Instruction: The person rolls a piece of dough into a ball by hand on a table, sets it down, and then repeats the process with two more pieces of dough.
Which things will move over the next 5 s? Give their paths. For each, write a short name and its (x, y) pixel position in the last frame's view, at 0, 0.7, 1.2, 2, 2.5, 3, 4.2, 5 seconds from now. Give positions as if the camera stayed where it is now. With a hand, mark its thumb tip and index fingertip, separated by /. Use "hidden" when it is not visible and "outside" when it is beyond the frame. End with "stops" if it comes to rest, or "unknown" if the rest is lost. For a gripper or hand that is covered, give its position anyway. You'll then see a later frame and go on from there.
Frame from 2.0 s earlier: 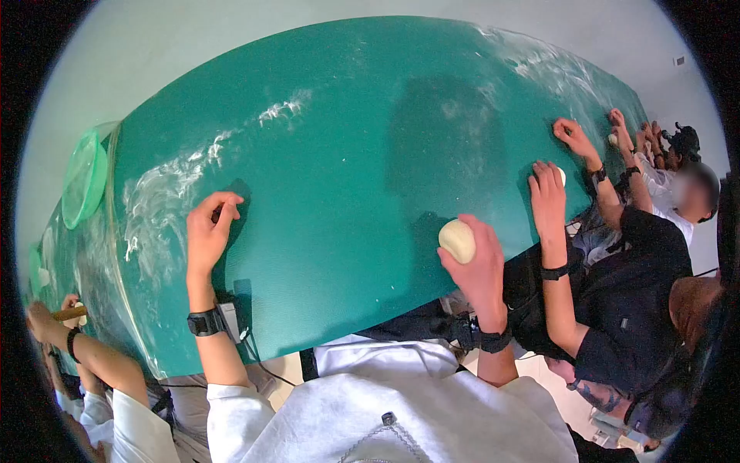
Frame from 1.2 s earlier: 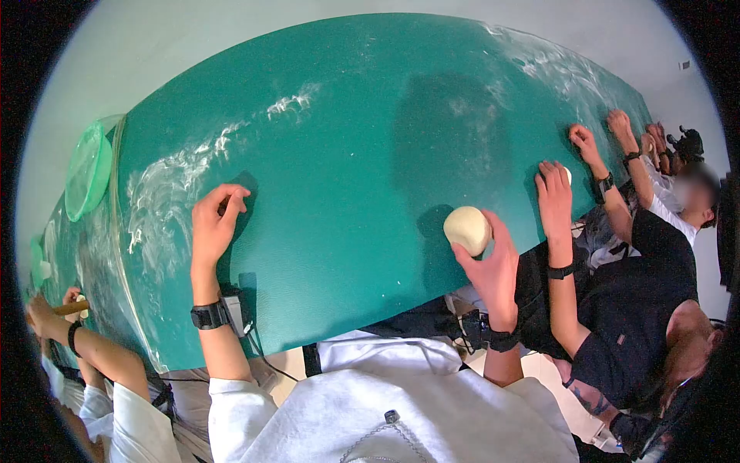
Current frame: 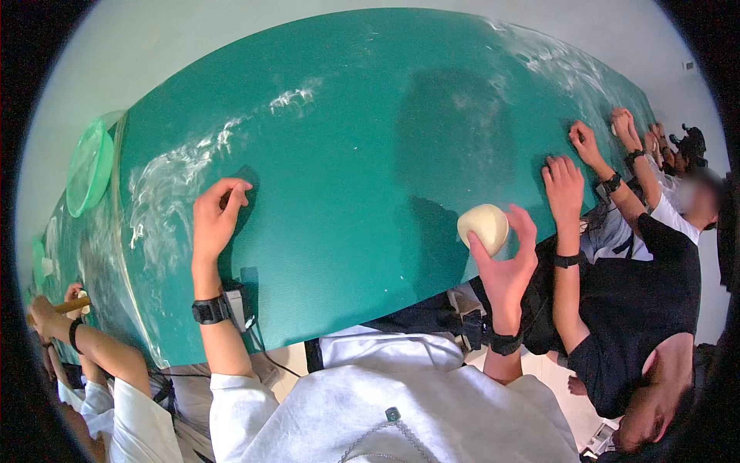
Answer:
pale dough ball: (482, 229) (472, 219) (478, 227) (470, 232) (469, 217) (473, 219) (478, 237) (467, 235)
right hand: (468, 237)/(504, 208) (453, 229)/(488, 194) (465, 236)/(500, 206) (464, 243)/(500, 211) (455, 226)/(493, 194) (458, 231)/(502, 202) (464, 232)/(473, 222) (450, 231)/(464, 221)

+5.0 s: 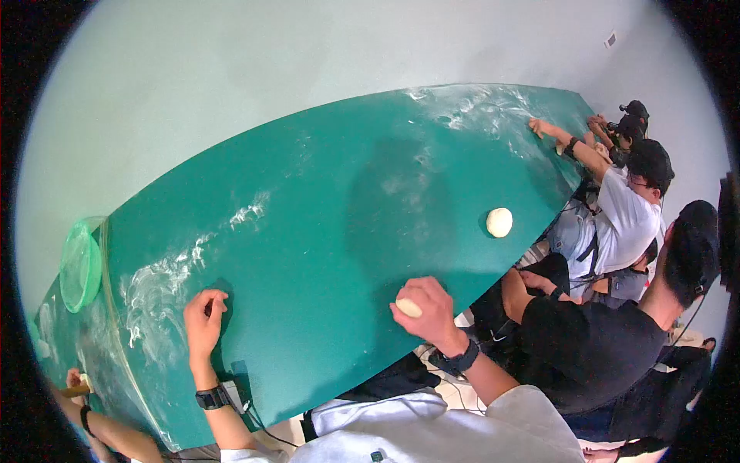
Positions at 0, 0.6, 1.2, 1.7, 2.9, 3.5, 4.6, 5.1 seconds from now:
pale dough ball: (409, 306) (446, 295) (417, 295) (423, 317) (415, 320) (417, 328) (396, 313) (411, 323)
right hand: (396, 305)/(404, 296) (429, 297)/(450, 282) (402, 301)/(410, 280) (403, 311)/(414, 310) (397, 325)/(413, 302) (400, 326)/(409, 314) (385, 323)/(389, 304) (395, 328)/(397, 314)

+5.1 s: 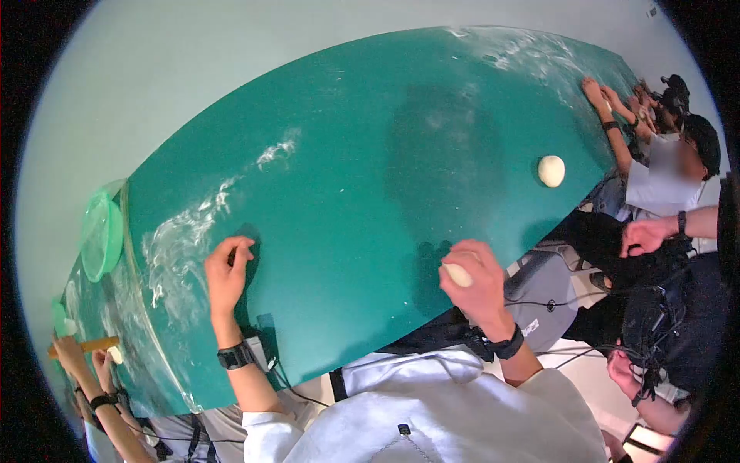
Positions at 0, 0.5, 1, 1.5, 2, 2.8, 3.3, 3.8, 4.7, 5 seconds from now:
pale dough ball: (459, 273) (460, 265) (460, 281) (460, 278) (470, 268) (476, 261) (466, 260) (464, 262) (484, 262) (478, 264)
right hand: (441, 278)/(445, 263) (438, 266)/(449, 252) (445, 280)/(452, 265) (447, 276)/(453, 266) (454, 266)/(467, 256) (454, 267)/(471, 247) (457, 254)/(472, 240) (450, 260)/(459, 249) (465, 259)/(476, 250) (462, 261)/(475, 257)

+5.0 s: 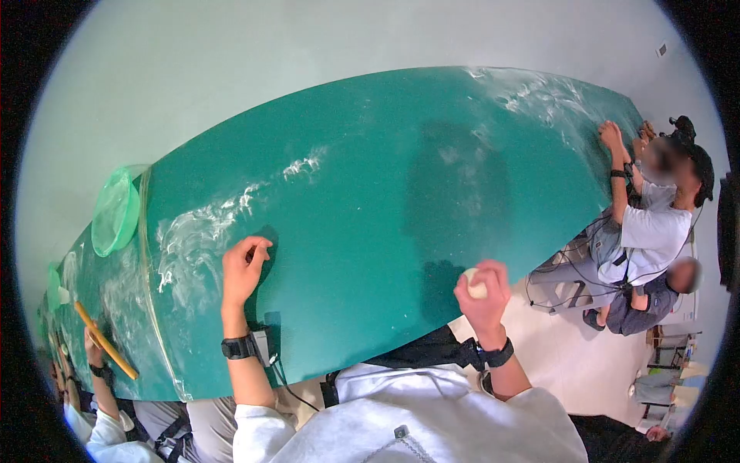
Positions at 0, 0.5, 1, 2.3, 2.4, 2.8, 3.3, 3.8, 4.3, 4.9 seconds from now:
pale dough ball: (474, 284) (464, 285) (459, 284) (469, 281) (460, 286) (459, 286) (461, 284) (483, 279) (452, 287) (466, 287)
right hand: (460, 280)/(472, 277) (453, 278)/(463, 273) (446, 280)/(456, 271) (456, 277)/(472, 265) (451, 281)/(463, 272) (447, 289)/(453, 278) (449, 284)/(460, 266) (466, 275)/(481, 267) (439, 289)/(447, 278) (449, 287)/(462, 277)

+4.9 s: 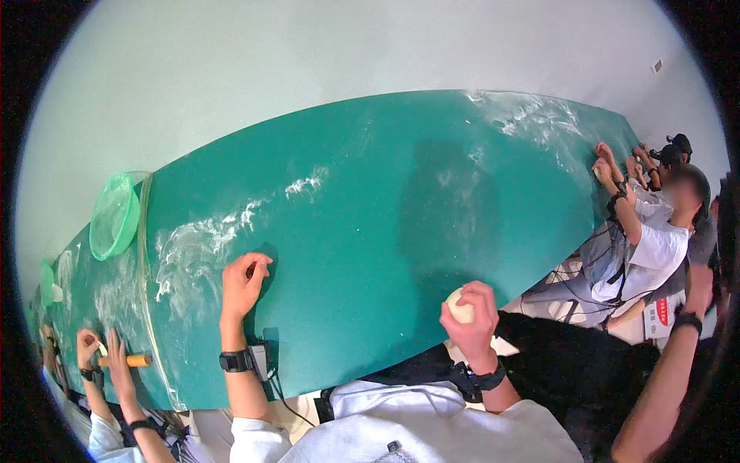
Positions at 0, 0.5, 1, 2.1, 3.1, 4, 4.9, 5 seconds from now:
pale dough ball: (461, 307) (466, 306) (450, 305) (443, 304) (446, 317) (458, 302) (445, 309) (443, 312)
right hand: (445, 307)/(457, 298) (450, 300)/(460, 299) (441, 301)/(446, 295) (433, 305)/(440, 294) (434, 313)/(440, 308) (445, 297)/(455, 290) (433, 310)/(441, 298) (428, 317)/(438, 308)

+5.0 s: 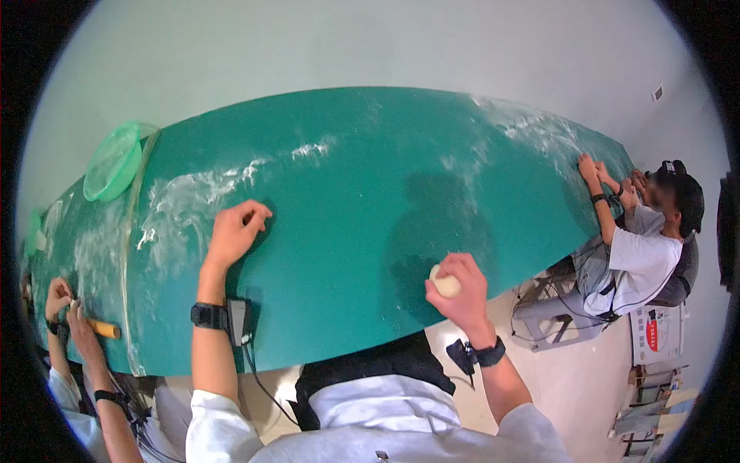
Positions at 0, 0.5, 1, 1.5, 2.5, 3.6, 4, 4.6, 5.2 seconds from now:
pale dough ball: (446, 281) (454, 281) (449, 278) (458, 261) (446, 261) (439, 272) (437, 269) (430, 271) (456, 268)
right hand: (430, 287)/(441, 274) (440, 279)/(453, 275) (428, 285)/(446, 261) (471, 243)/(458, 240) (471, 254)/(457, 240) (428, 286)/(435, 254) (432, 275)/(433, 254) (418, 280)/(422, 265) (436, 265)/(443, 253)

